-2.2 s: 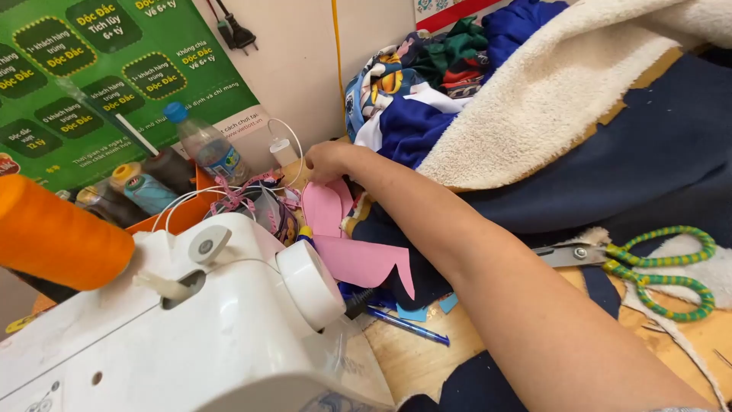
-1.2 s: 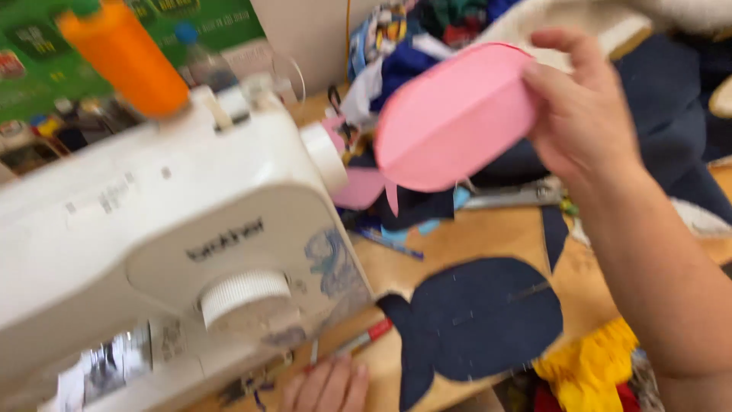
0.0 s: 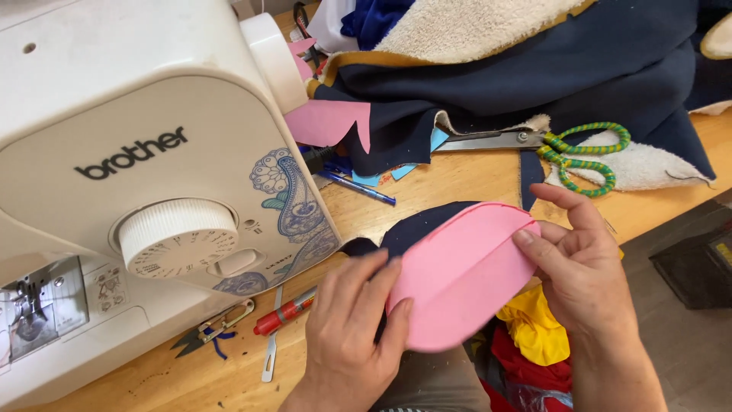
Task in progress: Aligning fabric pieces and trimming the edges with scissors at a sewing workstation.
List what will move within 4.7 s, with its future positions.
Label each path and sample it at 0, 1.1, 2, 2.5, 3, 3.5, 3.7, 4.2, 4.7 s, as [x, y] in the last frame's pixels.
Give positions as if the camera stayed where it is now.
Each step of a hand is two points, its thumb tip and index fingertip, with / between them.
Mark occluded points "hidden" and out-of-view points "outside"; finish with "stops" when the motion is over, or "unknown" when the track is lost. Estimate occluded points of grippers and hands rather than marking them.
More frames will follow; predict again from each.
pink oval paper pattern: [460, 275] [464, 263] [473, 280] [436, 258] [439, 271] [456, 259] [455, 259] [454, 254] [457, 249]
left hand: [405, 295]/[395, 264] [402, 285]/[399, 257] [405, 308]/[383, 314] [384, 283]/[380, 270] [385, 292]/[382, 277] [394, 286]/[394, 273] [396, 284]/[396, 271] [396, 272]/[398, 264] [397, 260]/[403, 255]
right hand: [522, 234]/[534, 191] [507, 234]/[502, 178] [535, 273]/[559, 248] [535, 255]/[543, 231] [531, 231]/[524, 209] [540, 237]/[534, 233] [537, 239]/[528, 234] [528, 237]/[518, 212] [528, 236]/[518, 207]

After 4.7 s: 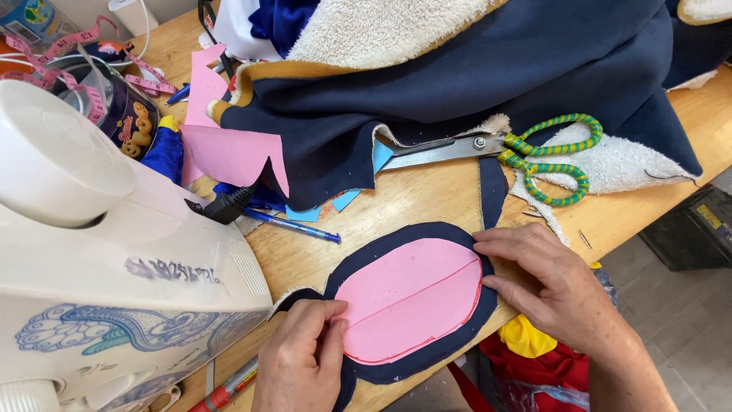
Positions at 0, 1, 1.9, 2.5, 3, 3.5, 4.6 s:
pink oval paper pattern: [407, 301] [393, 302] [390, 305] [389, 307] [389, 306] [390, 305] [403, 299]
left hand: [339, 321]/[346, 312] [324, 338]/[326, 319] [341, 371]/[328, 344] [338, 372]/[323, 355] [339, 371]/[327, 351] [342, 373]/[328, 350] [345, 368]/[337, 335]
right hand: [487, 279]/[473, 243] [449, 289]/[438, 277] [445, 291]/[439, 278] [445, 284]/[439, 274] [446, 284]/[440, 274] [446, 283]/[441, 273] [492, 276]/[476, 234]

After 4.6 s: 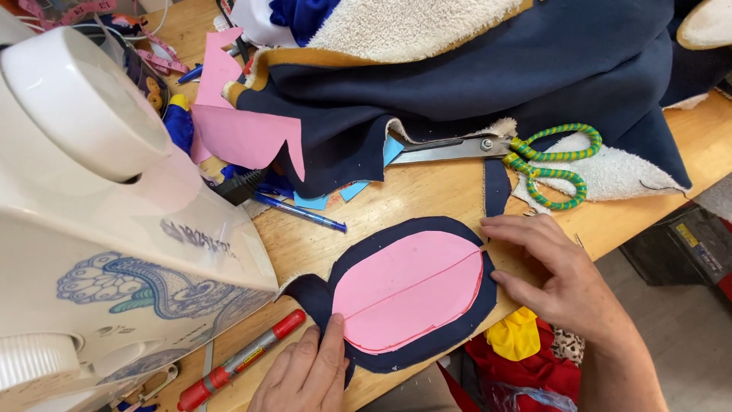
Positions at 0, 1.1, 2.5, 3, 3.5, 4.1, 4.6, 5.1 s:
left hand: [346, 356]/[341, 322] [369, 358]/[381, 323] [332, 369]/[346, 337] [322, 367]/[338, 344] [320, 370]/[341, 344] [327, 395]/[328, 377] [310, 371]/[332, 342] [333, 342]/[323, 300]
right hand: [495, 272]/[483, 230] [496, 264]/[475, 254] [415, 306]/[402, 290] [416, 304]/[405, 291] [420, 306]/[407, 293] stops

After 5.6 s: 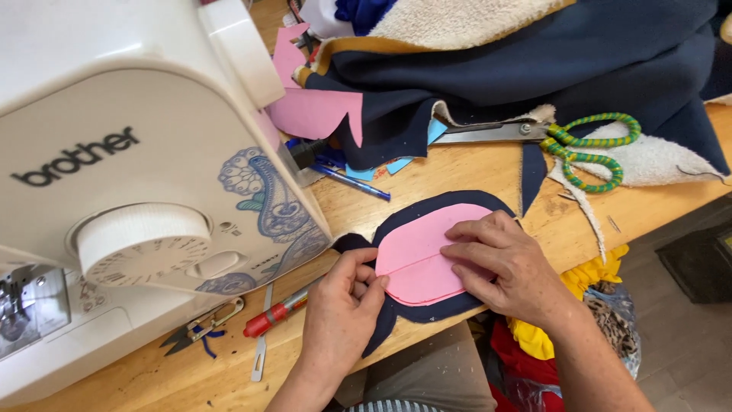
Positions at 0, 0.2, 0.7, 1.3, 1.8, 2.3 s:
pink oval paper pattern: [437, 254] [440, 253] [443, 252] [445, 252] [446, 253] [461, 250]
left hand: [386, 279]/[383, 258] [386, 280]/[382, 258] [385, 278]/[380, 263] [389, 278]/[386, 269] [390, 280]/[386, 261] [397, 290]/[392, 255]
right hand: [452, 264]/[442, 253] [449, 263]/[448, 252] [467, 293]/[465, 285] [502, 269]/[501, 264] [508, 267]/[505, 260] [526, 250]/[538, 219]

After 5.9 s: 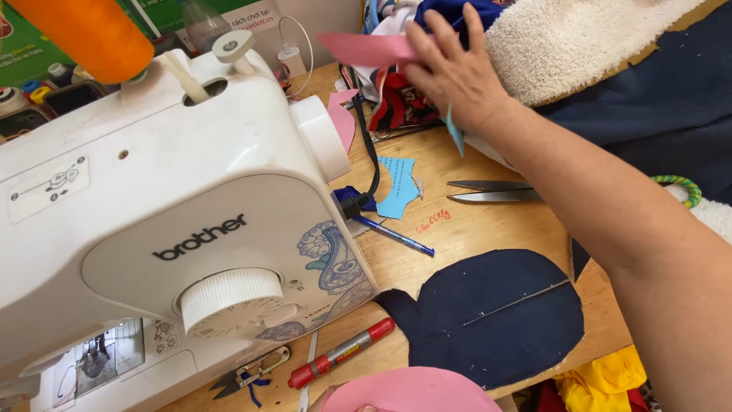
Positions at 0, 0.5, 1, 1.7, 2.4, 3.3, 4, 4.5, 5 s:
pink oval paper pattern: hidden hidden [417, 411] [422, 392] [435, 384] [441, 364] [453, 326] [447, 326] [441, 329]
small silver scissors: hidden hidden [402, 200] hidden hidden [467, 204] [525, 233] [531, 228] [542, 268]
large navy fleece-lined fabric: [618, 103] [590, 96] [577, 110] [552, 142] [559, 140] [554, 147] stops
notched pink paper scrap: [368, 49] [348, 101] [365, 152] [354, 194] stops
narrow light blue paper strip: [455, 133] [425, 150] [438, 214] [438, 225] [438, 241] stops
light blue printed paper scrap: [397, 185] [397, 185] [436, 244] [442, 252] stops
right hand: [425, 77]/[404, 63] [421, 120]/[396, 128] [408, 183]/[400, 189] [396, 209]/[414, 201] [397, 204]/[398, 188] [485, 172]/[488, 181] [544, 245]/[550, 241] [587, 210]/[569, 250] [578, 262]/[576, 276]

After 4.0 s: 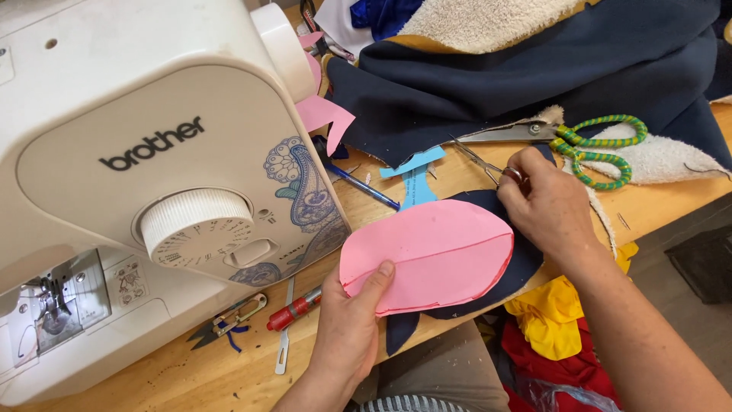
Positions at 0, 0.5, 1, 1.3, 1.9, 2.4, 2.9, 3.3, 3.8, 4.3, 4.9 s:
pink oval paper pattern: [427, 256] [421, 255] [415, 259] [412, 259] [418, 263] stops
small silver scissors: [492, 169] [498, 164] [508, 203] [502, 206] [523, 314] [517, 304] [517, 299] [517, 295] [517, 294] [520, 290] [534, 289]
left hand: [389, 262]/[385, 244] [384, 263]/[379, 242] [379, 267]/[376, 247] [379, 267]/[376, 248] [381, 271]/[373, 252] [381, 274]/[370, 261] [380, 273]/[373, 257] [378, 271]/[373, 255] stops
right hand: [509, 180]/[515, 176] [548, 143]/[532, 182] [540, 194]/[538, 208] [520, 225]/[494, 204] [516, 354]/[494, 299] [507, 347]/[492, 300] [510, 341]/[494, 302] [510, 341]/[497, 306] [513, 339]/[494, 312] [516, 338]/[500, 311] [529, 335]/[508, 309]

